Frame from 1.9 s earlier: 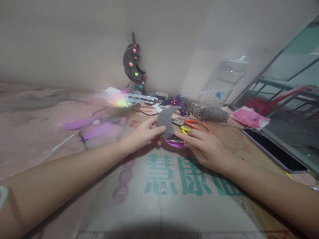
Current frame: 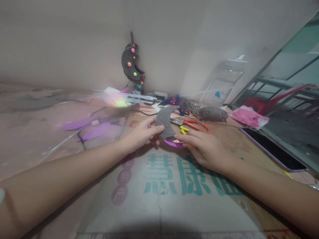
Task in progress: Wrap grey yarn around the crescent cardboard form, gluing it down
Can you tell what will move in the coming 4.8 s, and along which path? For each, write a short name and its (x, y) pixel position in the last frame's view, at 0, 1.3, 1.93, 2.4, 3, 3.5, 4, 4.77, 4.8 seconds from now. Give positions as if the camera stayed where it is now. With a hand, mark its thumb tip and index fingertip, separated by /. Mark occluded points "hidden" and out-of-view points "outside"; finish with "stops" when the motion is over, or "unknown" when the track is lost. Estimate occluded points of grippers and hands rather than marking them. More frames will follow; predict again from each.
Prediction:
right hand: (187, 143)/(176, 139) (187, 144)/(175, 138) (185, 145)/(176, 137) (191, 138)/(180, 130) (187, 140)/(179, 131) (187, 139)/(176, 131) (187, 139)/(177, 132) (190, 138)/(182, 128) (190, 139)/(181, 129)

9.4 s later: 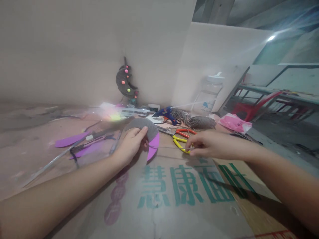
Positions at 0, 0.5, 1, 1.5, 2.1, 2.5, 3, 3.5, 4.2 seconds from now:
blue hot glue gun: (166, 113) (166, 113) (166, 113) (166, 112) (176, 109) (185, 131) (182, 143) (178, 146) (177, 148)
right hand: (191, 151)/(189, 152) (242, 118)/(246, 119) (210, 142)/(207, 138) (173, 117)/(175, 113) (173, 115)/(176, 116) (178, 136)/(178, 137) (177, 147)/(178, 147) (174, 151)/(177, 149) (172, 153)/(177, 150)

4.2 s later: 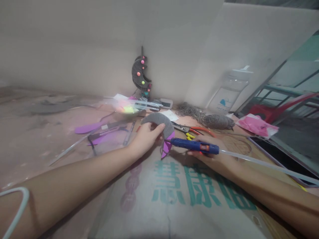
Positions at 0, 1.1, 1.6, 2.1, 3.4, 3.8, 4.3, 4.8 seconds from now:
blue hot glue gun: (196, 146) (196, 145) (199, 143) (200, 140) (205, 129) (197, 104) (181, 107) (184, 107)
grey yarn strand: (188, 154) (188, 154) (188, 154) (188, 154) (188, 154) (188, 154) (188, 154) (178, 146)
right hand: (187, 151)/(192, 148) (187, 149)/(193, 148) (190, 146)/(196, 147) (191, 143)/(195, 144) (196, 131)/(198, 137) (193, 109)/(194, 113) (179, 112)/(181, 112) (177, 144)/(178, 143)

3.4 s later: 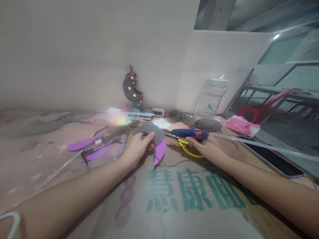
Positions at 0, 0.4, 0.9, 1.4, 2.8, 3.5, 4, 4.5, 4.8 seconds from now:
purple crescent form wrapped in grey yarn: (157, 132) (157, 134) (158, 134) (157, 134) (161, 138) (163, 138) (169, 135) (168, 138) (166, 135)
blue hot glue gun: (192, 134) (184, 111) (171, 115) stops
grey yarn strand: (175, 164) (175, 164) (175, 164) (167, 153) (172, 146) (172, 146) (174, 141) (173, 143) (173, 146)
left hand: (156, 132)/(153, 141) (157, 133)/(153, 142) (158, 134)/(153, 142) (157, 133)/(153, 141) (163, 139)/(158, 149) (164, 141)/(157, 151) (170, 157)/(170, 144) (169, 154)/(168, 149) (167, 150)/(165, 146)
right hand: (185, 137)/(189, 142) (181, 116)/(183, 119) (171, 120)/(172, 119) (168, 151)/(170, 151) (173, 143)/(173, 148) (171, 146)/(171, 150) (173, 140)/(178, 148) (172, 143)/(175, 149) (172, 147)/(172, 149)

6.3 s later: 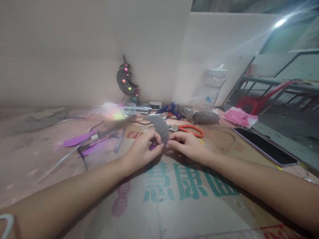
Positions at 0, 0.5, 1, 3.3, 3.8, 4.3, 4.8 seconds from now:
purple crescent form wrapped in grey yarn: (162, 129) (164, 129) (163, 129) (156, 126) (158, 127) (161, 130) (159, 130)
grey yarn strand: (167, 142) (170, 138) (169, 139) (180, 150) (169, 138) stops
left hand: (161, 144)/(159, 145) (162, 143)/(163, 138) (160, 138)/(162, 137) (156, 130)/(151, 139) (157, 131)/(152, 139) (160, 135)/(154, 143) (160, 134)/(154, 145)
right hand: (166, 143)/(167, 147) (168, 139)/(171, 142) (168, 140)/(169, 142) (202, 171)/(193, 162) (170, 137)/(168, 133) (169, 138)/(170, 143) (169, 137)/(170, 144)

